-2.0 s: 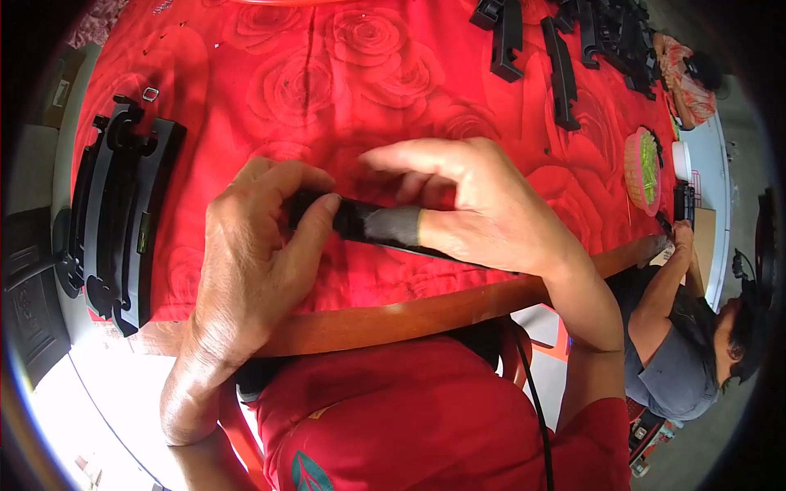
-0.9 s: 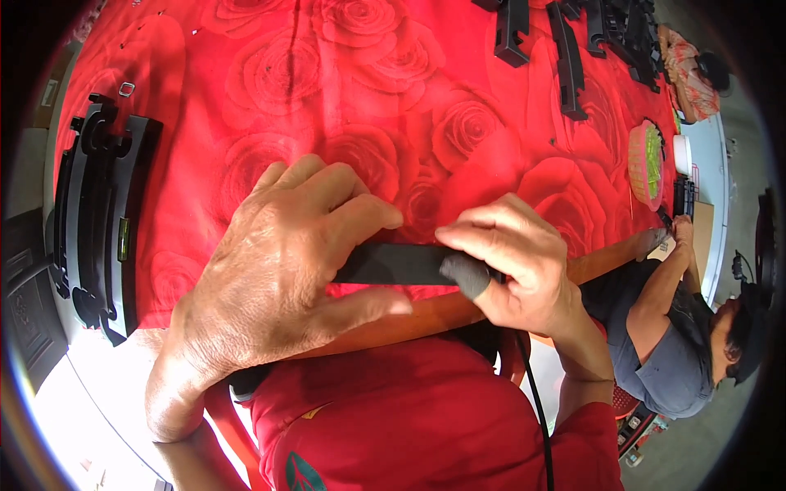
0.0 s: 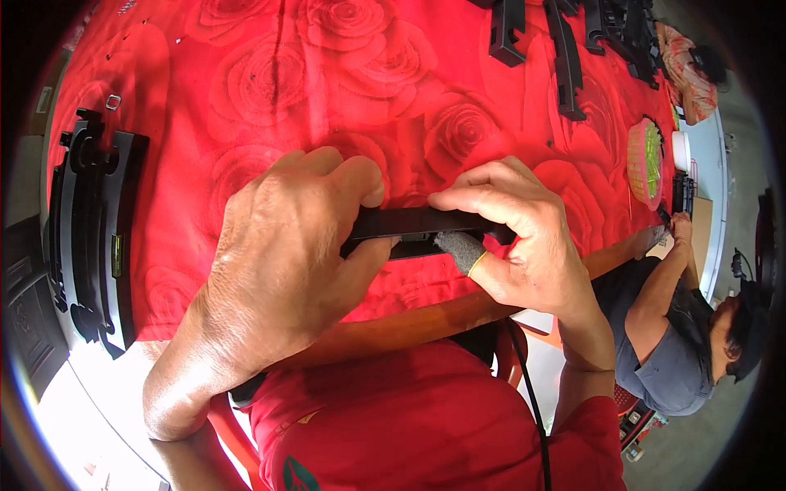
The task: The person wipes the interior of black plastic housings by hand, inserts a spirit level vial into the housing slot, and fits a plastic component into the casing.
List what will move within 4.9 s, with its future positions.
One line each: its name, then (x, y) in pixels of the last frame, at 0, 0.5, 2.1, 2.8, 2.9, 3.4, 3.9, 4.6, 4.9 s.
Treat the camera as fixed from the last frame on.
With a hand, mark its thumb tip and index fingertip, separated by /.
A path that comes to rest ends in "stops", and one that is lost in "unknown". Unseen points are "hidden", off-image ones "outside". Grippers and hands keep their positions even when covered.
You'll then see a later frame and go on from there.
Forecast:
black plastic level housing: (393, 228) (401, 227) (400, 230) (390, 260) stops
left hand: (368, 237)/(357, 209) (367, 236)/(356, 208) (381, 235)/(382, 217) (373, 282)/(378, 260) (371, 285)/(371, 265) (371, 281)/(366, 266) (366, 271)/(369, 252) (370, 278)/(376, 258) (368, 280)/(374, 260)
right hand: (459, 237)/(442, 199) (463, 234)/(438, 203) (453, 237)/(424, 212) (447, 272)/(414, 248) (447, 273)/(415, 249) (446, 275)/(415, 250) (441, 270)/(410, 243) (435, 271)/(412, 249) (436, 268)/(406, 246)

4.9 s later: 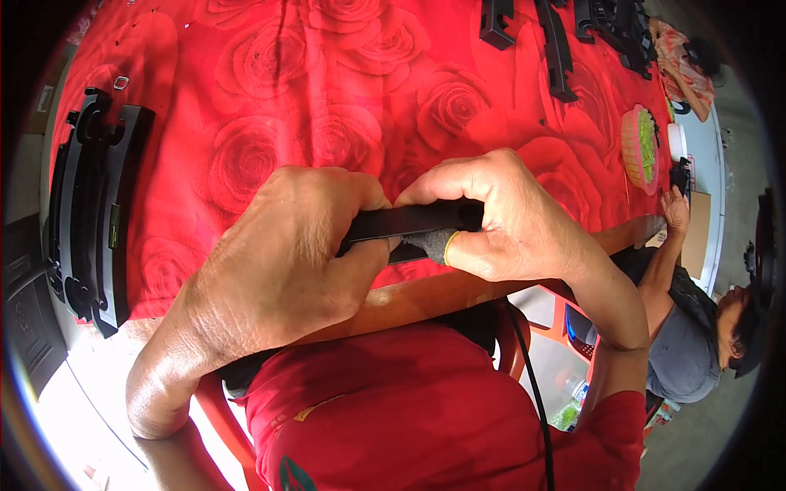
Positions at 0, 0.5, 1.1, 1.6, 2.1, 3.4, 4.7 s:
black plastic level housing: (388, 227) (388, 230) (386, 231) (390, 232) (391, 234) (382, 241) (377, 253)
left hand: (367, 249)/(373, 230) (370, 252)/(375, 234) (366, 255)/(370, 239) (372, 257)/(376, 235) (366, 256)/(376, 229) (319, 269)/(334, 242) (323, 276)/(334, 246)
right hand: (436, 238)/(405, 217) (452, 245)/(405, 220) (454, 244)/(410, 218) (452, 249)/(412, 221) (442, 248)/(410, 224) (449, 241)/(421, 223) (462, 263)/(412, 227)

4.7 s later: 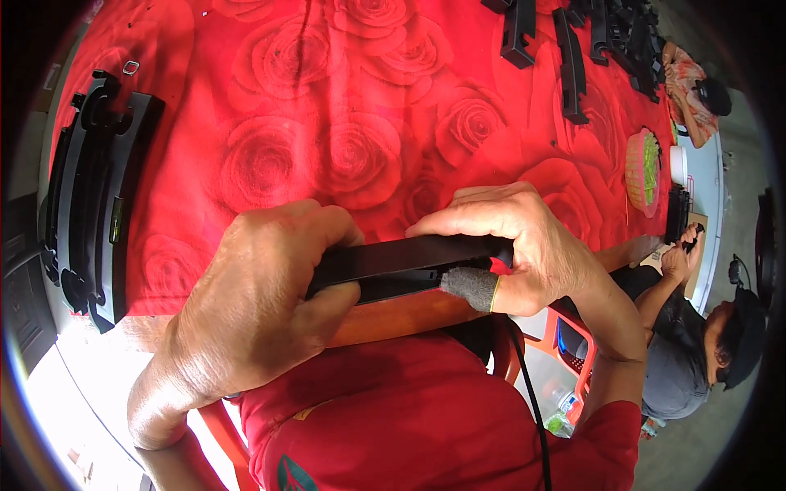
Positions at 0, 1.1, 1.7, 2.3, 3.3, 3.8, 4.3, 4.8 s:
left hand: (331, 283)/(344, 254) (356, 282)/(361, 261) (349, 287)/(354, 266) (360, 278)/(361, 252) (369, 274)/(371, 249) (373, 275)/(380, 249) stops
right hand: (467, 278)/(420, 240) (459, 265)/(427, 241) (459, 269)/(422, 247) (454, 271)/(411, 243) (445, 269)/(413, 246) stops

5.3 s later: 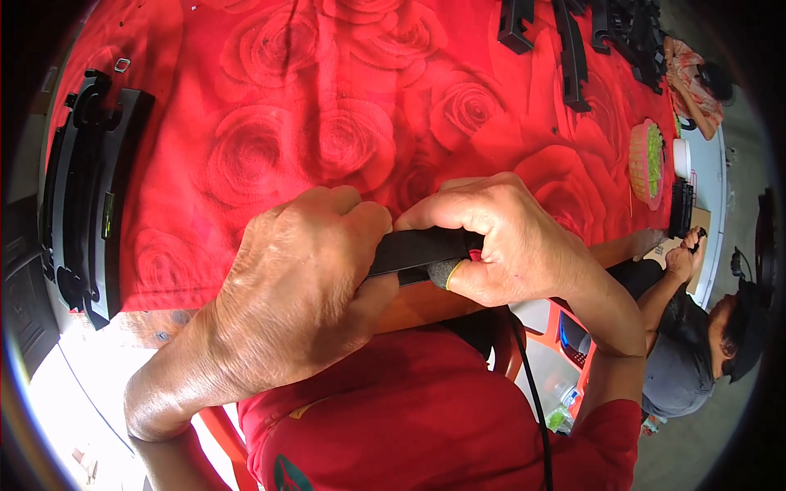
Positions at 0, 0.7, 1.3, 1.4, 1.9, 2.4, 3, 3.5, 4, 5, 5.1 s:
black plastic level housing: (388, 254) (387, 255) (388, 262) (387, 258) (387, 257) (400, 251) (394, 246) (399, 248) (403, 244) (399, 234) (400, 235)
left hand: (364, 273)/(369, 245) (333, 274)/(355, 242) (345, 279)/(360, 253) (341, 275)/(354, 251) (337, 264)/(343, 243) (373, 277)/(381, 243) (375, 262)/(391, 243) (383, 262)/(382, 251) (381, 257)/(386, 238) (381, 247)/(382, 234) (380, 247)/(382, 234)
right hand: (437, 259)/(410, 238) (485, 278)/(443, 242) (485, 281)/(444, 244) (485, 275)/(443, 238) (465, 261)/(436, 239) (457, 269)/(437, 248) (458, 259)/(433, 241) (444, 259)/(427, 242) (455, 256)/(435, 238) (460, 246)/(429, 225) (458, 246)/(426, 224)

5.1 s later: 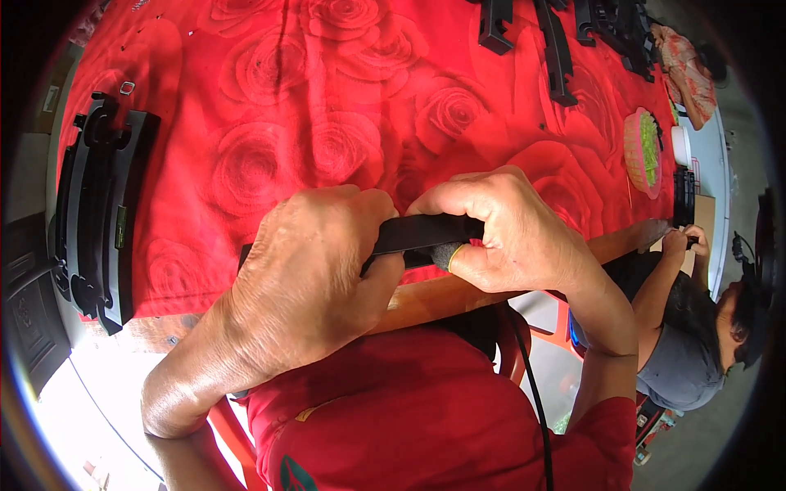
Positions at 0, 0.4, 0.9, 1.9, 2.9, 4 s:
black plastic level housing: (393, 237) (392, 240) (389, 246) (394, 240) (401, 240) (403, 194)
left hand: (374, 249)/(375, 236) (375, 257)/(379, 244) (380, 268)/(380, 254) (391, 254)/(393, 234) (400, 251)/(401, 230) (405, 209)/(403, 180)
right hand: (451, 244)/(419, 225) (453, 246)/(416, 224) (454, 252)/(421, 229) (472, 247)/(430, 192) (462, 248)/(443, 198) (437, 251)/(466, 177)

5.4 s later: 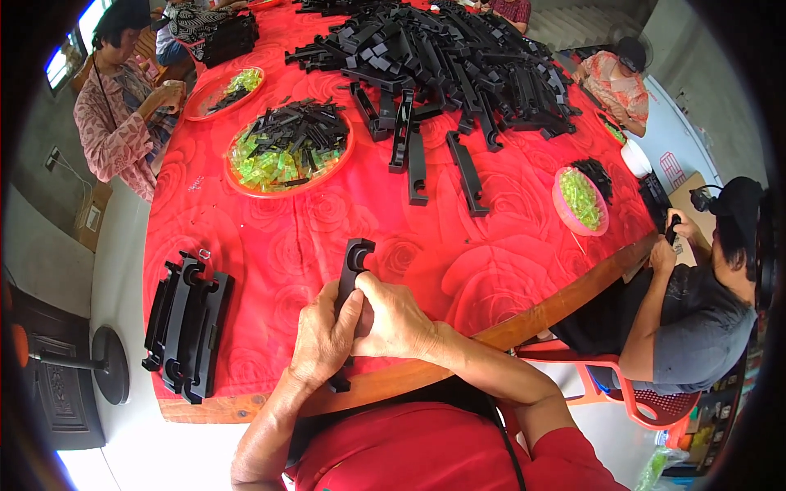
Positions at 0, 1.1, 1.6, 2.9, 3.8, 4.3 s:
black plastic level housing: (345, 313) (343, 339) (340, 343) (342, 347) stops
left hand: (358, 294)/(351, 288) (351, 276)/(349, 277) stops
right hand: (346, 338)/(360, 294) (354, 356)/(351, 313) (351, 361)/(347, 310) (352, 367)/(352, 322) stops

